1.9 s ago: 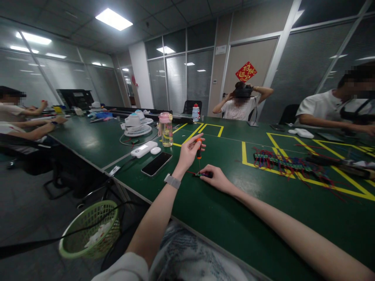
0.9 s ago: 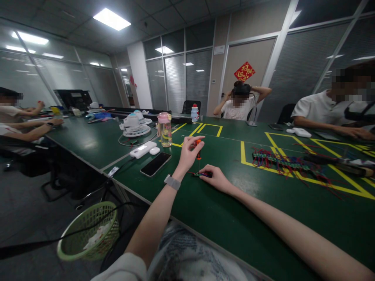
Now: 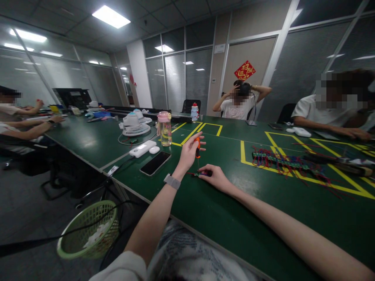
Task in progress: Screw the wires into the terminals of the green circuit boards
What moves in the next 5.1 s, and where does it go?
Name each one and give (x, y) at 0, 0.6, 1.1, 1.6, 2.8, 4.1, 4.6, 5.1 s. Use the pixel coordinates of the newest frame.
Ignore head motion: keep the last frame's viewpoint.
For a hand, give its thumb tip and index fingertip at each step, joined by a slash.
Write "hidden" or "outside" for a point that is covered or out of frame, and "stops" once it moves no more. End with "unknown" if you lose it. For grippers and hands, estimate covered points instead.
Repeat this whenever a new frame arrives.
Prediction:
orange-handled screwdriver: (199, 149) (197, 150) (197, 149) (198, 149) (198, 150) (192, 168) (193, 168) (191, 159)
green circuit board with wires: (197, 174) (197, 174) (198, 173) (197, 173) (197, 173) (199, 173) (199, 173) (200, 164)
left hand: (200, 141)/(203, 134) (202, 142)/(203, 135) (202, 142)/(202, 136) (199, 141)/(202, 134) (201, 142)/(203, 134) (195, 178)/(197, 172) (194, 176)/(196, 174) (195, 164)/(198, 155)
right hand: (199, 177)/(198, 173) (201, 175)/(200, 174) (201, 175)/(200, 174) (201, 175)/(200, 173) (202, 175)/(200, 174) (202, 175)/(198, 174) (201, 174)/(200, 177) (203, 165)/(203, 167)

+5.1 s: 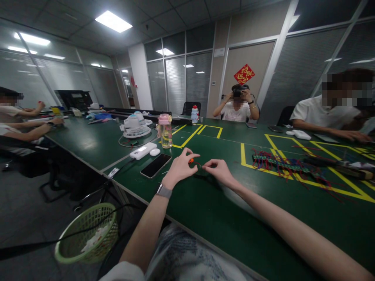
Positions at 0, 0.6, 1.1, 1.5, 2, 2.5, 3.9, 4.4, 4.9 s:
green circuit board with wires: (201, 166) (212, 176) (305, 199) (311, 198) (312, 198) (312, 199) hidden hidden (341, 182)
left hand: (196, 166)/(199, 158) (192, 154)/(195, 152) (193, 154)/(196, 153) (193, 155)/(196, 153) (194, 156)/(197, 154) stops
right hand: (204, 168)/(203, 169) (216, 176)/(216, 177) (313, 203)/(315, 201) (322, 203)/(324, 200) (321, 207)/(322, 203) (322, 205)/(323, 205) unknown

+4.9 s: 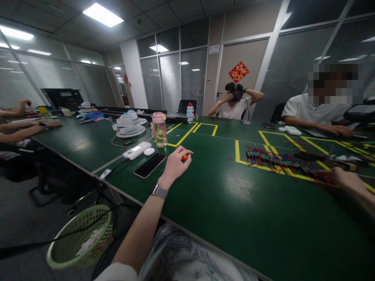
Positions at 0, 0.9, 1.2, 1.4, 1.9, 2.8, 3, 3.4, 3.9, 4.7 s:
orange-handled screwdriver: (185, 158) (185, 158) (185, 159) (184, 158) (185, 158) (186, 156) (188, 151) (197, 162) (199, 161) (205, 160)
green circuit board with wires: (328, 175) (318, 175) (311, 176) stops
green circuit board with wires: hidden hidden hidden hidden (249, 156) (211, 164) (200, 181) (199, 187) stops
left hand: (190, 156)/(193, 154) (191, 156)/(193, 155) (191, 156)/(193, 155) (190, 156)/(193, 155) (190, 156)/(194, 155) (193, 153)/(195, 150) (195, 143)/(201, 142) (196, 143)/(198, 152) (199, 145)/(200, 155) (207, 148)/(212, 150)

